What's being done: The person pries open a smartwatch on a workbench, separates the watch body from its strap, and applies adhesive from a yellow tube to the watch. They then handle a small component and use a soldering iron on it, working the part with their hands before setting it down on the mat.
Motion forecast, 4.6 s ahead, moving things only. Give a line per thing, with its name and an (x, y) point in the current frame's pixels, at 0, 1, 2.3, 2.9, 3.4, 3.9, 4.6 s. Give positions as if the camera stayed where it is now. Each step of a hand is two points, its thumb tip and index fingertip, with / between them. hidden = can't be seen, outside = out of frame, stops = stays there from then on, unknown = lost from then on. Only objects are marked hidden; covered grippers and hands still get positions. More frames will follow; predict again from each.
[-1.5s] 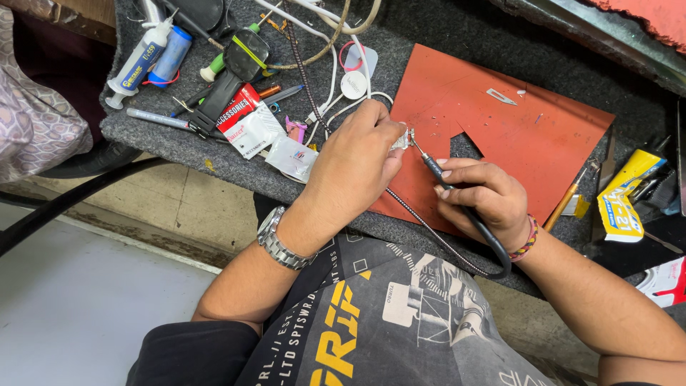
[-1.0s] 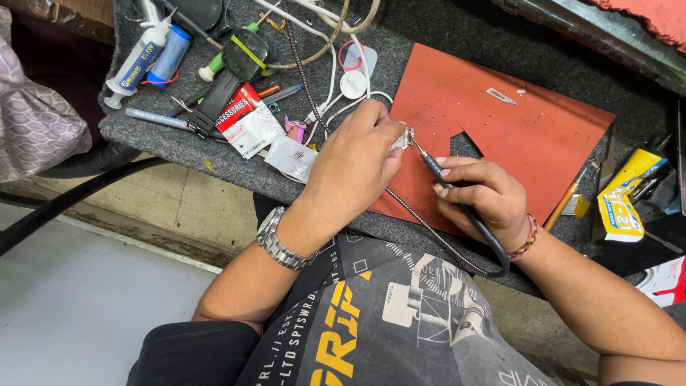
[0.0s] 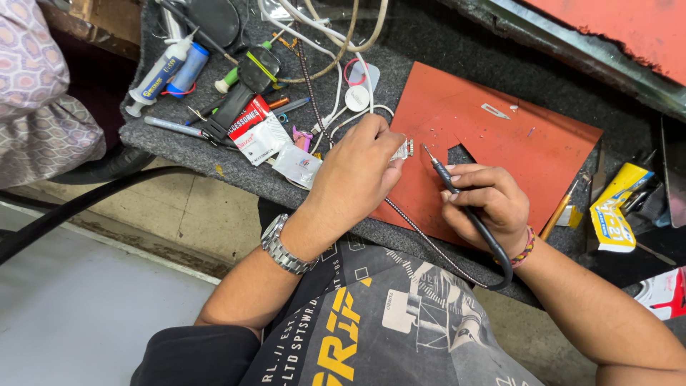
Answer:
black-handled soldering iron: (460, 196) (470, 194) (509, 196) (519, 189) (547, 160) (519, 189) (516, 188)
small silver foil-wrapped component: (402, 150) (420, 194) (445, 184) (459, 181) (478, 157) (447, 184) (449, 190)
left hand: (400, 165)/(400, 142) (400, 189)/(440, 187) (436, 197)/(450, 178) (449, 194)/(461, 181) (460, 164)/(471, 163) (437, 200)/(448, 190) (436, 201)/(441, 177)
right hand: (444, 195)/(457, 197) (451, 188)/(467, 189) (447, 210)/(479, 212) (469, 198)/(500, 205) (502, 163)/(533, 164) (469, 193)/(504, 192) (467, 202)/(505, 202)

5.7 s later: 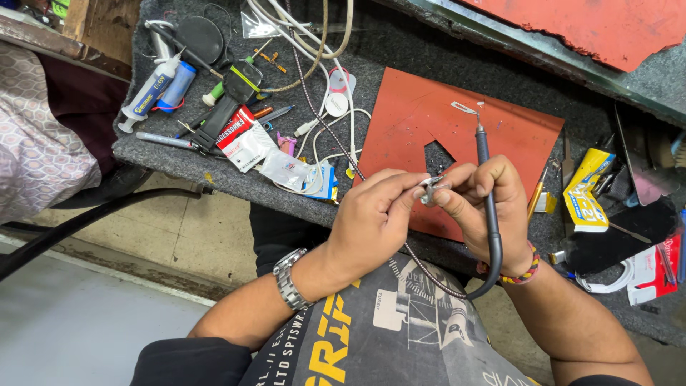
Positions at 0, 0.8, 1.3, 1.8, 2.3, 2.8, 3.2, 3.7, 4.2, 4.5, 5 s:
black-handled soldering iron: (487, 184) (486, 181) (495, 184) (503, 178) (496, 181) (505, 173) (503, 171) (465, 178) (484, 174) stops
small silver foil-wrapped component: (429, 189) (430, 181) (434, 179) (429, 180) (428, 173) (406, 150) (416, 166) (411, 167) (419, 172) (420, 179) (418, 182)
left hand: (414, 192)/(423, 179) (413, 185)/(416, 178) (421, 193)/(423, 179) (409, 199)/(413, 188) (405, 194)/(410, 174) (389, 167)/(396, 155) (401, 188)/(397, 171) (402, 185)/(399, 162) (408, 185)/(409, 170) (411, 191)/(422, 177) (415, 190)/(418, 163)
right hand: (443, 195)/(478, 189) (428, 207)/(473, 197) (444, 196)/(480, 201) (452, 180)/(489, 183) (449, 182)/(485, 181) (450, 179)/(487, 180) (450, 179)/(485, 182) (426, 190)/(457, 194) (426, 191)/(464, 190) (435, 190)/(469, 189) (437, 191)/(470, 190)

